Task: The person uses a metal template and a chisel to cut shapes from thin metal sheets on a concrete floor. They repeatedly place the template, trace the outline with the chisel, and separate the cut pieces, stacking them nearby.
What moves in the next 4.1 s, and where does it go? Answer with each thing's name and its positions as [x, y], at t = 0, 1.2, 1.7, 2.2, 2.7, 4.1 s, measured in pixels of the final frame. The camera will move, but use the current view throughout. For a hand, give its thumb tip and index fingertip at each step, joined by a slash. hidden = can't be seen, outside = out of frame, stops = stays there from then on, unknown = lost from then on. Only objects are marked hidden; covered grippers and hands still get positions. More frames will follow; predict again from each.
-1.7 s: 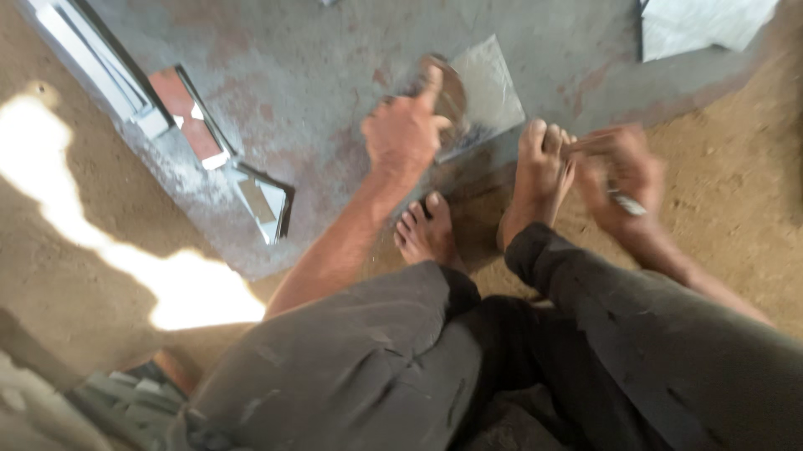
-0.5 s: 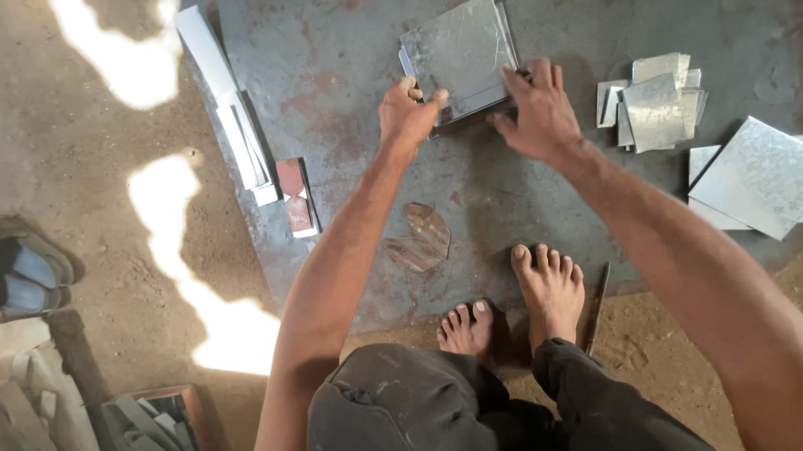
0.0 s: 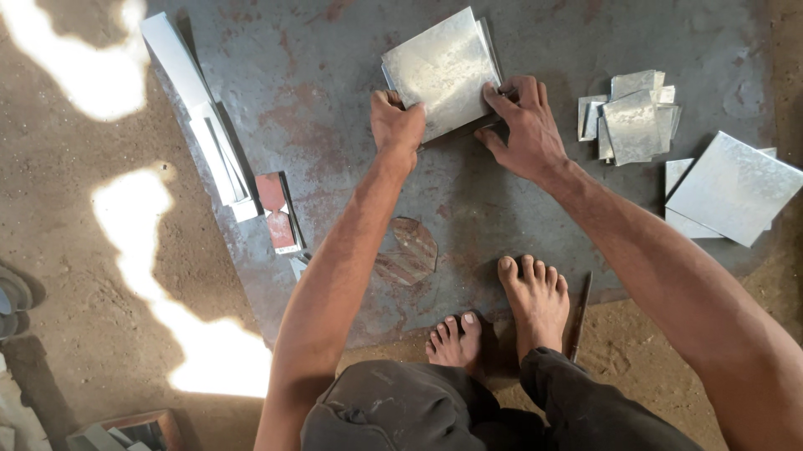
square galvanized sheet: [439, 73] [469, 206] [455, 221] [457, 221] [456, 228] [707, 206]
stack of square metal sheets: [445, 79] [473, 201] [466, 212] [468, 210] [472, 154] [472, 154]
left hand: [426, 97]/[404, 92] [449, 200]/[434, 175] [453, 217]/[409, 178] [449, 219]/[405, 181] [451, 219]/[409, 183] [460, 177]/[430, 115]
right hand: [481, 137]/[488, 88] [501, 224]/[504, 197] [510, 206]/[512, 191] [508, 206]/[512, 192] [511, 209]/[532, 181] [729, 209]/[781, 183]

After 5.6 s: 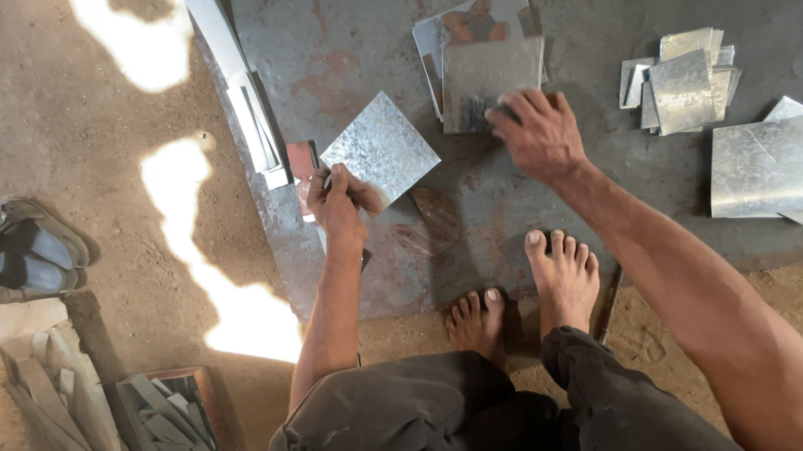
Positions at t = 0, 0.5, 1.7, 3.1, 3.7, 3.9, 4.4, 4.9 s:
rusty two-lobed metal template: [427, 228] [429, 243] [534, 217] [533, 219] [534, 221] [532, 218] [533, 215] [529, 209]
square galvanized sheet: [379, 152] [382, 133] [533, 211] [534, 213] [534, 214] [535, 213] [533, 210] [530, 203]
left hand: [336, 167]/[341, 172] [346, 162]/[339, 147] [489, 217]/[482, 193] [483, 216]/[475, 187] [482, 215]/[476, 189] [478, 210]/[477, 186] stops
right hand: [501, 134]/[494, 116] [435, 245]/[429, 200] [581, 211]/[581, 208] [586, 205]/[587, 205] [587, 209]/[590, 205] [595, 199]/[588, 202] [587, 204]/[588, 199] [582, 193]/[586, 191]

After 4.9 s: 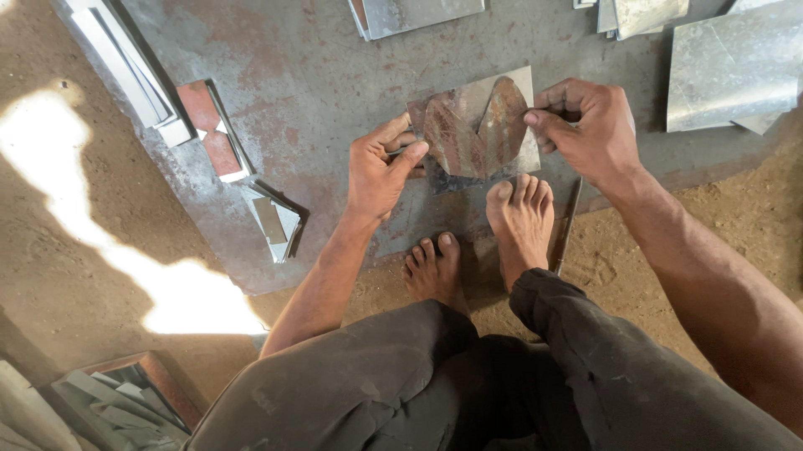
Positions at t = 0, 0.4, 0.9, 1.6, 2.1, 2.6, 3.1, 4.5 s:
rusty two-lobed metal template: [476, 138] [486, 159] [483, 152] [492, 151] [489, 150] [493, 149] [495, 154] hidden
thin pointed steel chisel: [567, 225] [567, 225] [570, 221] [619, 209] [532, 173] [454, 186] [451, 202] [454, 133]
square galvanized sheet: [476, 130] [484, 151] stops
left hand: [423, 146]/[416, 112] [442, 162]/[429, 138] [387, 107]/[384, 93] [461, 123]/[447, 88] [472, 124]/[451, 100] [460, 122]/[450, 90] [454, 109]/[457, 84] [488, 194]/[471, 176]
right hand: [532, 115]/[537, 112] [530, 140]/[537, 130] [582, 232]/[599, 244] [612, 191]/[620, 201] [544, 151]/[547, 148] [471, 172]/[474, 162] [467, 198]/[468, 189] [470, 164]/[480, 153]

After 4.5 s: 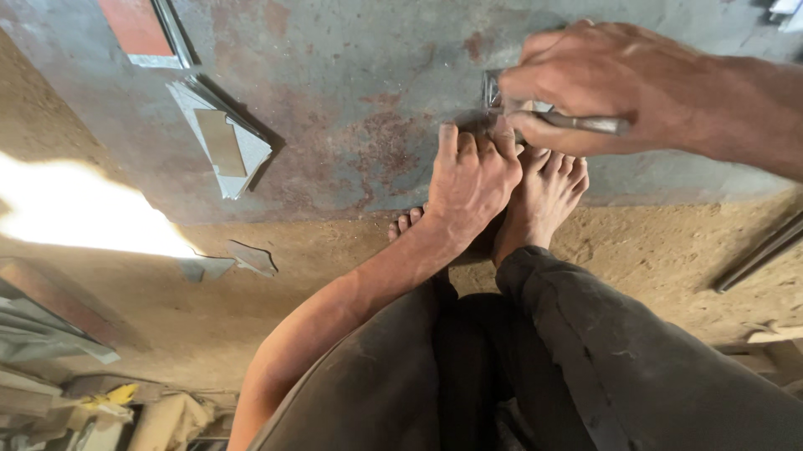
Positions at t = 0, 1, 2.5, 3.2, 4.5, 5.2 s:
rusty two-lobed metal template: hidden [521, 114] [543, 111] [547, 106] [583, 140] [572, 151]
thin pointed steel chisel: [565, 120] [615, 120] [707, 132] [609, 225] [584, 240] [531, 247]
left hand: [506, 150]/[493, 121] [521, 156]/[514, 138] [549, 151]/[567, 88] [551, 140]/[573, 88] [523, 137]/[573, 70] [525, 129]/[543, 83]
right hand: [521, 128]/[532, 110] [588, 141]/[579, 117] [648, 106]/[651, 115] [593, 186]/[591, 187] [553, 193]/[559, 190] [496, 200]/[504, 196]

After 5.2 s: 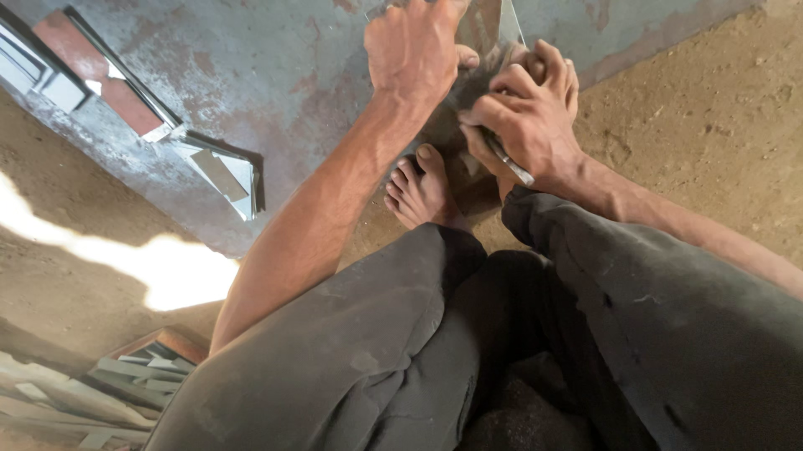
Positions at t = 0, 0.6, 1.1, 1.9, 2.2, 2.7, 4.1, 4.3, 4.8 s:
rusty two-lobed metal template: [474, 31] [462, 15] [282, 79] stops
thin pointed steel chisel: [494, 148] [519, 119] [569, 68] stops
square galvanized sheet: [474, 40] [474, 40] [444, 18] outside outside outside [421, 23] [424, 27] [424, 12]
stack of square metal sheets: hidden hidden hidden outside outside outside [427, 22] [429, 26] [422, 16]
left hand: [473, 54]/[459, 1] [460, 41]/outside [417, 102]/outside outside outside [380, 3]/outside [379, 27]/outside [378, 27]/outside [393, 16]/outside
right hand: [473, 132]/[478, 124] [501, 112]/[505, 93] [607, 1]/outside outside outside outside [473, 12]/outside [465, 49]/outside [478, 14]/outside

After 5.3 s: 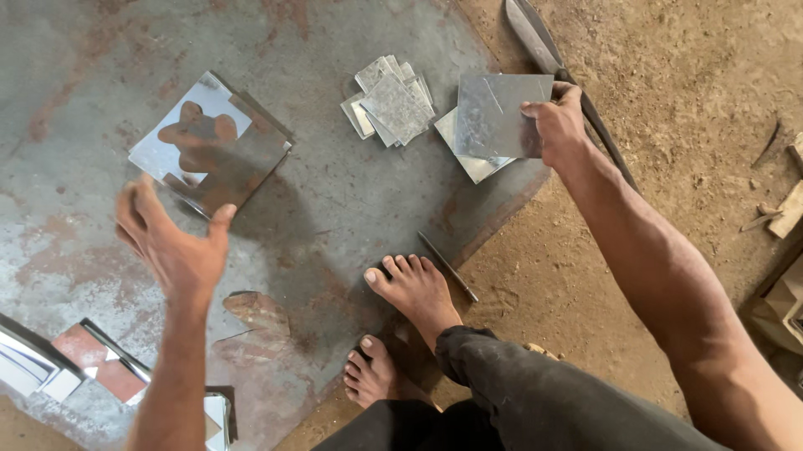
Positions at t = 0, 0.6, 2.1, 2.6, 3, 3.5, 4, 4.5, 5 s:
rusty flower-shaped template with rectangular base: [221, 153] [221, 153] [241, 137] [293, 103] [271, 196] [342, 246] [339, 242] [339, 236] [351, 247]
rectangular galvanized sheet: hidden hidden hidden hidden [271, 174] [347, 231] [345, 228] [342, 225] [353, 235]
left hand: [231, 212]/[140, 178] [228, 212]/[126, 147] [198, 181]/[133, 147] [270, 211]/[223, 181] [272, 223]/[253, 222] [364, 301]/[302, 262] [357, 294]/[321, 258] [357, 291]/[321, 258] [376, 303]/[338, 272]
right hand: [404, 236]/[392, 222] [476, 404]/[485, 395] [306, 116]/[311, 109] [370, 86]/[363, 77] [336, 186]/[338, 154] [420, 265]/[396, 203] [410, 249]/[383, 210] [403, 246]/[381, 207] [417, 250]/[394, 215]

